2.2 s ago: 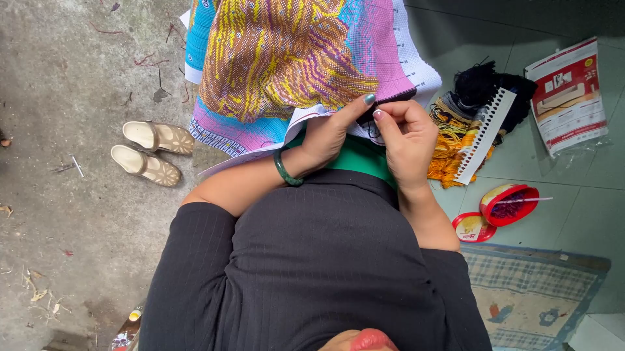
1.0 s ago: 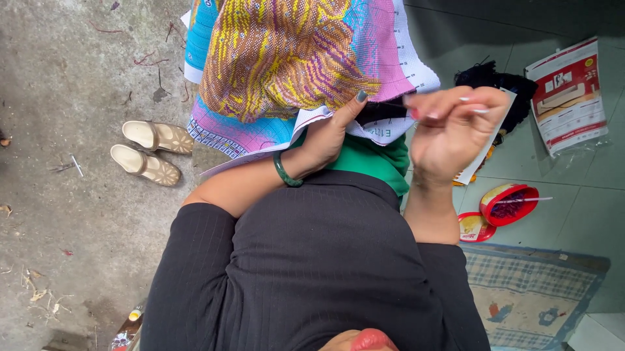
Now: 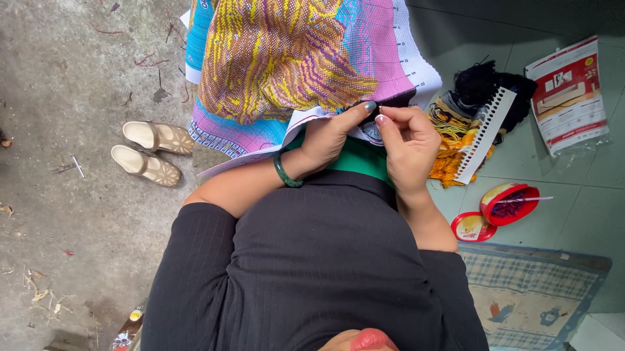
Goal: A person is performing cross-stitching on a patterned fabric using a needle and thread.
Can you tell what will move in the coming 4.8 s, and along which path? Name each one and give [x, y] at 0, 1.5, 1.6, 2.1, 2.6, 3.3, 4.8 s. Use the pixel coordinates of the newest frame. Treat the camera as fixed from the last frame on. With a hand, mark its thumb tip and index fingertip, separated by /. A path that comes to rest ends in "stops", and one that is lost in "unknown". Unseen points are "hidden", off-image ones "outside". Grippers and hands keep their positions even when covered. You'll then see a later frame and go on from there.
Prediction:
needle with black thread: [378, 110] [373, 104] [373, 104] [373, 103] [372, 103] [373, 104] [403, 106]
left hand: [387, 95]/[369, 100] [375, 97]/[359, 84] [374, 98]/[358, 86] [372, 98]/[358, 85] [370, 100]/[356, 84] [372, 101]/[358, 86] [386, 93]/[367, 86]
right hand: [376, 118]/[380, 111] [368, 105]/[369, 110] [368, 105]/[369, 110] [368, 105]/[369, 112] [369, 106]/[368, 106] [368, 104]/[368, 109] [407, 107]/[404, 105]

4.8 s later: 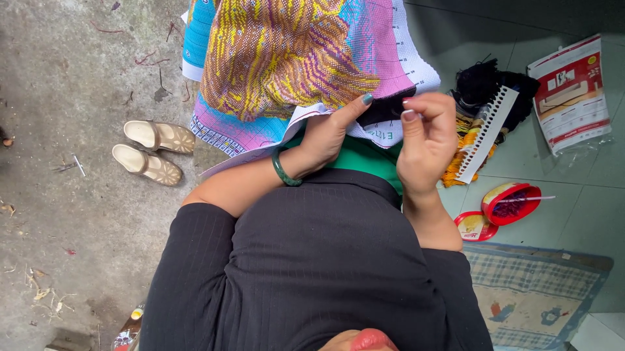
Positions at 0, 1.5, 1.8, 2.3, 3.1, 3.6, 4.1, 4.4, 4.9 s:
needle with black thread: [403, 105] [376, 105] [374, 104] [360, 142] [378, 104] [379, 103] [375, 103] stops
right hand: [407, 106]/[405, 104] [374, 114]/[374, 108] [373, 112]/[373, 108] [363, 144]/[362, 141] [375, 111]/[377, 106] [376, 112]/[377, 107] [371, 112]/[372, 107] [370, 109]/[370, 110] [369, 106]/[370, 110]

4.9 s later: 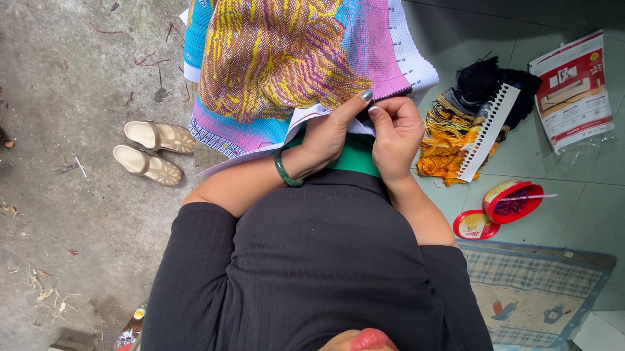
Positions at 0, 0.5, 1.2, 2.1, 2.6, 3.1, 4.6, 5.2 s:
needle with black thread: [373, 103] [385, 106] [404, 110] [379, 108] [374, 106] [376, 101] [379, 111] [379, 108]
left hand: [375, 92]/[363, 90] [393, 99]/[366, 91] [367, 105]/[373, 114] [392, 100]/[372, 97] [392, 89]/[371, 91] [384, 93]/[364, 92] [395, 94]/[372, 100] [367, 106]/[375, 101]
right hand: [369, 106]/[370, 110] [410, 100]/[398, 111] [401, 109]/[397, 105] [377, 115]/[379, 108] [373, 108]/[373, 111] [377, 98]/[405, 87] [374, 119]/[378, 112] [376, 116]/[378, 111]

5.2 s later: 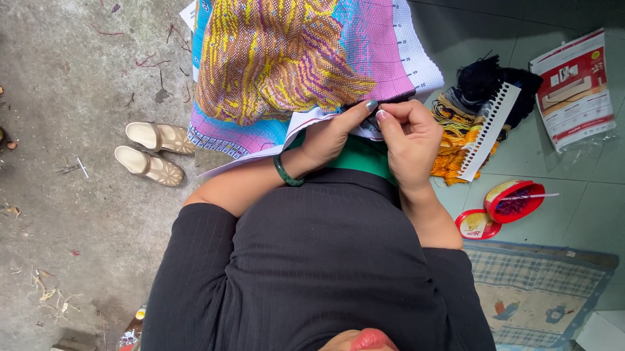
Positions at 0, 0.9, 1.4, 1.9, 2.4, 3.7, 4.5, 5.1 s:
needle with black thread: [379, 107] [373, 104] [374, 105] [373, 105] [374, 105] [459, 94] [381, 112] [377, 108]
left hand: [366, 105]/[375, 100] [378, 98]/[362, 90] [376, 96]/[362, 89] [377, 95]/[364, 88] [371, 100]/[360, 89] [382, 90]/[361, 87] [392, 90]/[368, 97] [365, 103]/[370, 95]
right hand: [376, 116]/[378, 110] [373, 104]/[373, 110] [373, 104]/[373, 111] [372, 103]/[371, 112] [374, 103]/[372, 111] [468, 94]/[457, 93] [377, 117]/[380, 109] [376, 118]/[377, 109]

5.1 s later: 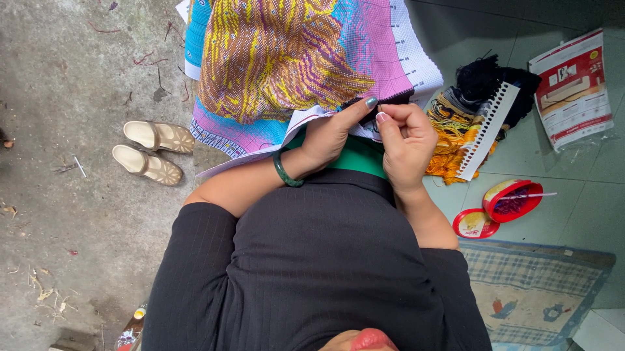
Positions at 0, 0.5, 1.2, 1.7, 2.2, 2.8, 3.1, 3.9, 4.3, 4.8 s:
needle with black thread: [378, 108] [374, 107] [375, 104] [460, 96] [411, 109] [381, 109] [378, 109] [375, 107] [377, 106] [432, 102]
left hand: [366, 103]/[371, 95] [386, 93]/[366, 89] [379, 92]/[368, 93] [376, 105]/[353, 90] [390, 103]/[377, 112] [394, 93]/[370, 98] [396, 94]/[370, 94] [387, 89]/[367, 91] [390, 90]/[371, 95] [387, 101]/[361, 90]
right hand: [376, 118]/[378, 110] [370, 112]/[371, 109] [374, 103]/[381, 101] [471, 96]/[457, 94] [414, 108]/[405, 107] [377, 117]/[380, 109] [375, 117]/[377, 110] [373, 109]/[374, 112] [375, 106]/[377, 110] [444, 103]/[431, 100]

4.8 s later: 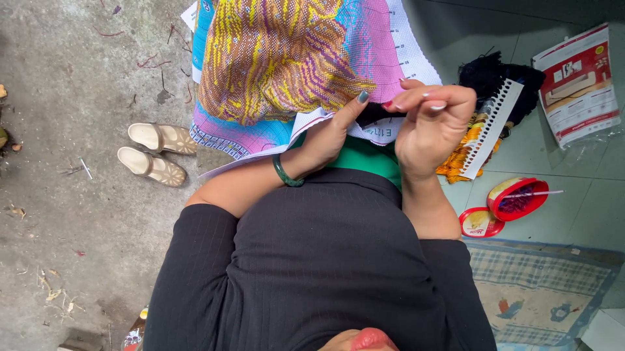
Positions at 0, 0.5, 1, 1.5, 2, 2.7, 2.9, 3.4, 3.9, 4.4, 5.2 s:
needle with black thread: [430, 100] [396, 121] [337, 170] [390, 117] [378, 107] [376, 106] [376, 105] [377, 106] [371, 118] [382, 109] [385, 106]
left hand: [385, 100]/[360, 89] [396, 93]/[370, 93] [379, 83]/[373, 100] [399, 86]/[367, 94] [397, 85]/[364, 93] [399, 83]/[365, 92] [399, 84]/[366, 94] [400, 89]/[371, 90] [389, 104]/[373, 107] [395, 89]/[370, 97] [391, 98]/[367, 90]
right hand: [441, 101]/[428, 99] [405, 118]/[392, 121] [335, 169]/[332, 166] [395, 118]/[389, 118] [372, 114]/[377, 107] [373, 114]/[378, 109] [373, 114]/[378, 108] [375, 113]/[378, 106] [369, 118]/[365, 116] [383, 114]/[383, 107] [384, 113]/[383, 107]

